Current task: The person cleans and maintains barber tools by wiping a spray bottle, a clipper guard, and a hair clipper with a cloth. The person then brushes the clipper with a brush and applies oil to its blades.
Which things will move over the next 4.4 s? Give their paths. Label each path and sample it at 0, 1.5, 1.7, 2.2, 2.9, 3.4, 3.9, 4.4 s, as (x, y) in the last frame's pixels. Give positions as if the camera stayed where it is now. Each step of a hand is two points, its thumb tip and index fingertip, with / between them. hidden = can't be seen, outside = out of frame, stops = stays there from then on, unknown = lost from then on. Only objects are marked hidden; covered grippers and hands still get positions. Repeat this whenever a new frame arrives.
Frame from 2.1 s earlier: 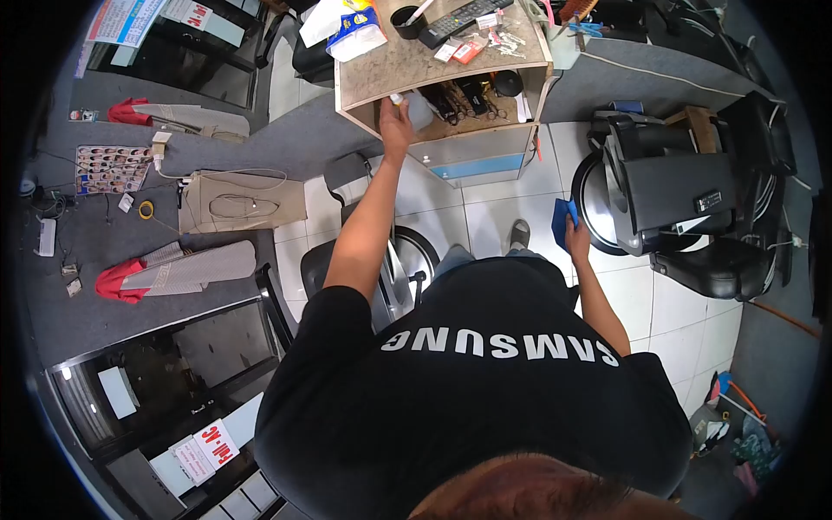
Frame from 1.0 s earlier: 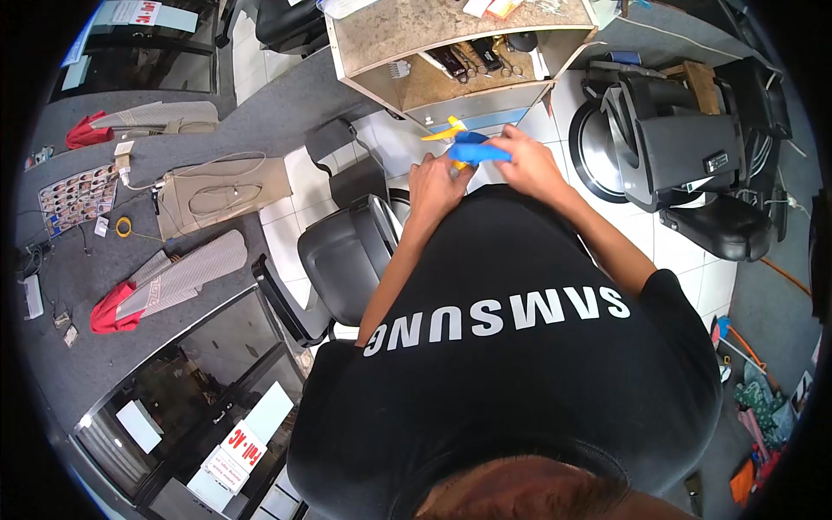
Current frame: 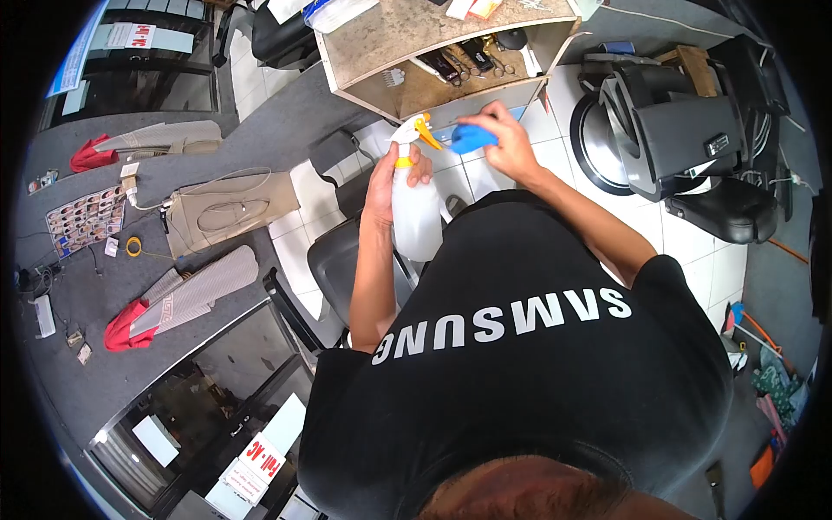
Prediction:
blue cloth: (473, 138) (432, 133) (426, 131) (430, 138) (436, 121) (412, 134) (418, 133) (422, 133)
right hand: (483, 146)/(454, 121) (432, 138)/(428, 122) (428, 135)/(425, 124) (423, 143)/(418, 130) (434, 119)/(429, 103) (420, 144)/(418, 128) (422, 139)/(416, 128) (418, 136)/(409, 126)

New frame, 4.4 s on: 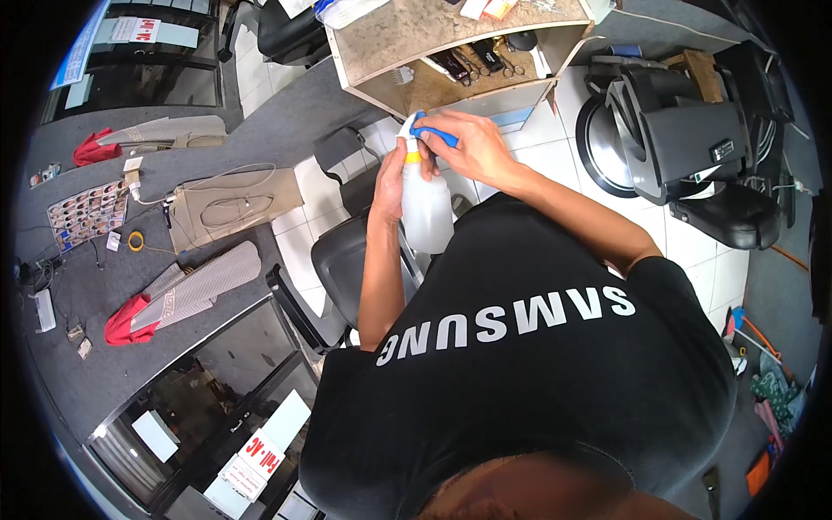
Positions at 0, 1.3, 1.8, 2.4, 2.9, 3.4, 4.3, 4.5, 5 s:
white spray bottle with yellow trigger: (424, 200) (421, 199) (428, 197) (438, 191) (448, 190) (449, 192) (456, 179) (456, 177) (458, 190)
blue cloth: (434, 133) (468, 145) (460, 140) (459, 136) (457, 125) (480, 137) (478, 136) (483, 142) (541, 89)
left hand: (396, 136)/(425, 154) (387, 138)/(418, 156) (401, 134)/(430, 147) (435, 142)/(447, 139) (464, 145)/(463, 139) (461, 148)/(451, 139) (473, 159)/(461, 146) (471, 157)/(456, 144) (478, 162)/(473, 160)
right hand: (430, 135)/(421, 125) (448, 120)/(436, 120) (457, 131)/(452, 125) (471, 138)/(455, 122) (460, 129)/(459, 114) (477, 138)/(481, 126) (471, 136)/(472, 124) (476, 143)/(478, 134) (547, 82)/(559, 61)

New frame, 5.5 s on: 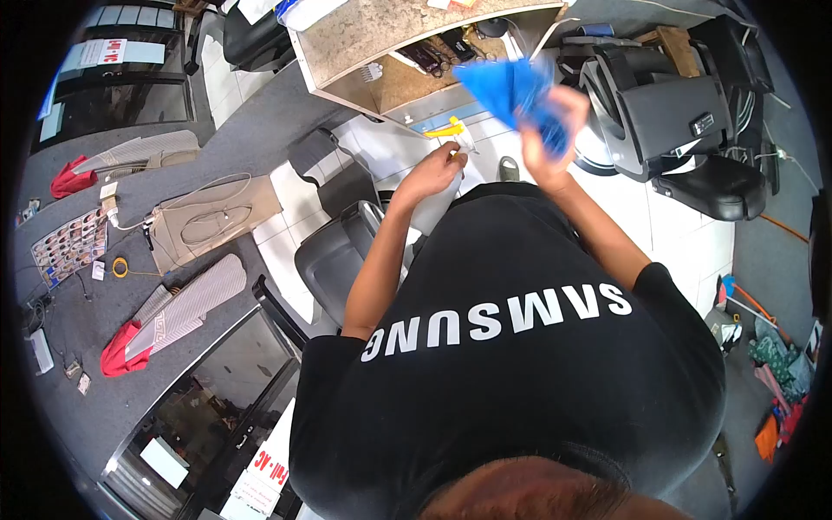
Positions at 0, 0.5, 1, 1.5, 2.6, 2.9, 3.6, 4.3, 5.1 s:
white spray bottle with yellow trigger: (443, 186) (443, 193) (450, 183) (443, 160) (448, 165) (452, 171) (448, 163) stops
blue cloth: (515, 96) (481, 142) (509, 127) (498, 125) (442, 120) (443, 129) (475, 133) (463, 152) (456, 156)
left hand: (464, 156)/(459, 150) (465, 159)/(465, 157) (464, 155)/(471, 157) (459, 149)/(449, 152) (404, 108)/(421, 97) (405, 114)/(432, 106) (380, 121)/(417, 108) (402, 129)/(419, 107) (389, 122)/(417, 100)
right hand: (515, 114)/(530, 100) (500, 147)/(486, 139) (526, 108)/(516, 118) (514, 131)/(506, 115) (450, 133)/(455, 107) (448, 130)/(443, 115) (451, 112)/(452, 101) (434, 132)/(432, 125) (435, 127)/(440, 121)

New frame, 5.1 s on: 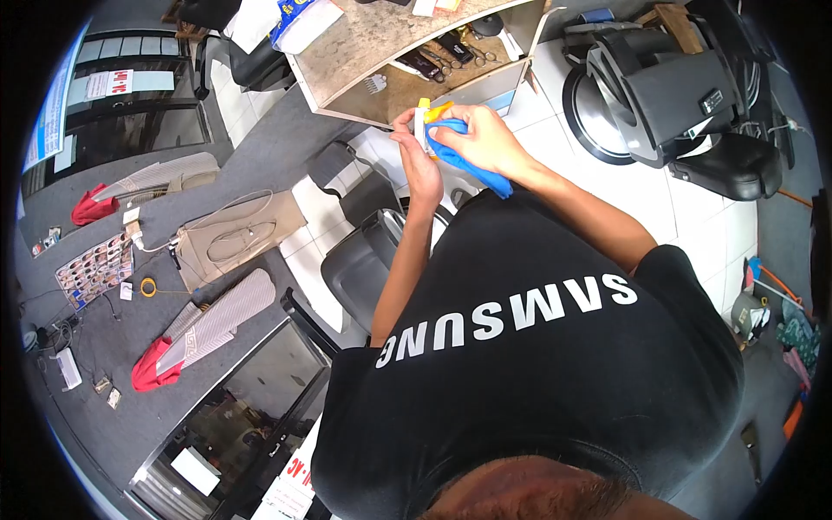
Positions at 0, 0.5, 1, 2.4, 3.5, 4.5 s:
white spray bottle with yellow trigger: (449, 166) (457, 171) (456, 163) (504, 149) (491, 164) (463, 157)
blue cloth: (465, 159) (470, 153) (506, 136) (679, 98) (694, 108) (694, 108)
wooden brush with brown bristles: hidden hidden hidden outside hidden (512, 84)
left hand: (390, 134)/(417, 109) (387, 136)/(416, 112) (427, 128)/(419, 121) (512, 129)/(499, 121) (472, 142)/(471, 119) (465, 105)/(475, 122)
right hand: (435, 134)/(442, 127) (442, 133)/(447, 121) (480, 106)/(481, 101) (680, 67)/(692, 73) unknown

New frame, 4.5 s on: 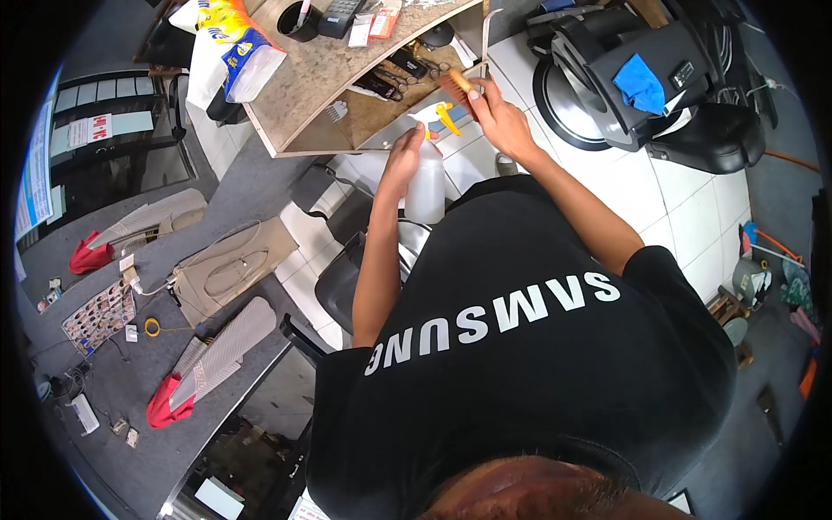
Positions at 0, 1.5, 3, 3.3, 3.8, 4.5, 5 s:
white spray bottle with yellow trigger: (425, 175) (440, 188) (440, 183) (428, 178) (430, 180) (448, 177) (434, 180)
wooden brush with brown bristles: (465, 94) (451, 131) (455, 125) (497, 121) (482, 115) (490, 103) (512, 131)
left hand: (419, 124)/(434, 138) (422, 127)/(429, 129) (409, 129)/(433, 135) (399, 127)/(423, 134) (414, 124)/(435, 130) (475, 137)/(472, 134) (458, 138)/(454, 142)
right hand: (465, 103)/(471, 93) (458, 133)/(458, 113) (458, 139)/(456, 119) (490, 121)/(493, 106) (456, 119)/(458, 107) (466, 99)/(481, 83) (500, 139)/(502, 111)

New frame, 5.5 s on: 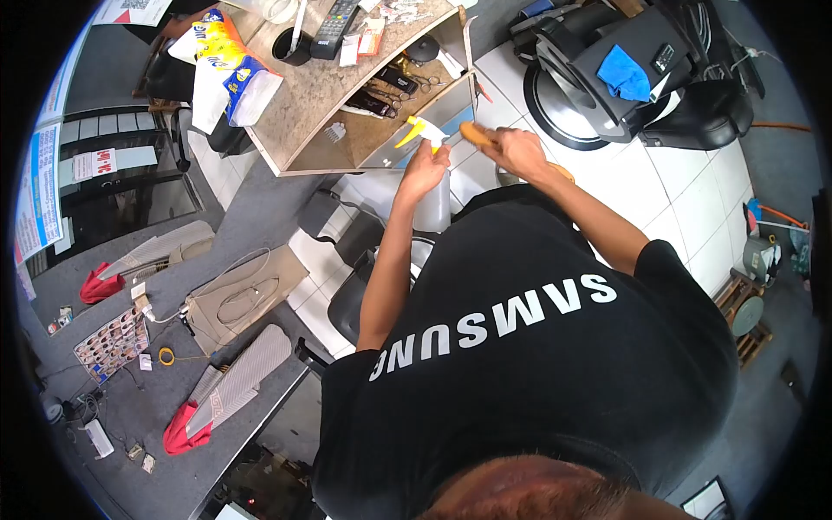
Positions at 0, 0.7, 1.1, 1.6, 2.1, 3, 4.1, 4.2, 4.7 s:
white spray bottle with yellow trigger: (434, 190) (436, 196) (433, 194) (442, 202) (442, 202) (436, 189) (452, 177) (458, 178) (473, 172)
wooden brush with brown bristles: (497, 144) (472, 145) (477, 134) (475, 136) (473, 141) (468, 117) (547, 133) (551, 126) (627, 45)
left hand: (448, 146)/(441, 148) (455, 152)/(455, 157) (451, 151)/(451, 159) (469, 163)/(464, 172) (472, 170)/(468, 178) (416, 129)/(443, 145) (419, 128)/(445, 137) (426, 132)/(451, 141) (449, 132)/(472, 143)
right hand: (477, 149)/(472, 123) (466, 153)/(455, 125) (463, 145)/(456, 115) (463, 140)/(458, 114) (465, 150)/(461, 126) (464, 128)/(461, 109) (532, 119)/(534, 124) (540, 114)/(540, 120) (622, 51)/(628, 50)

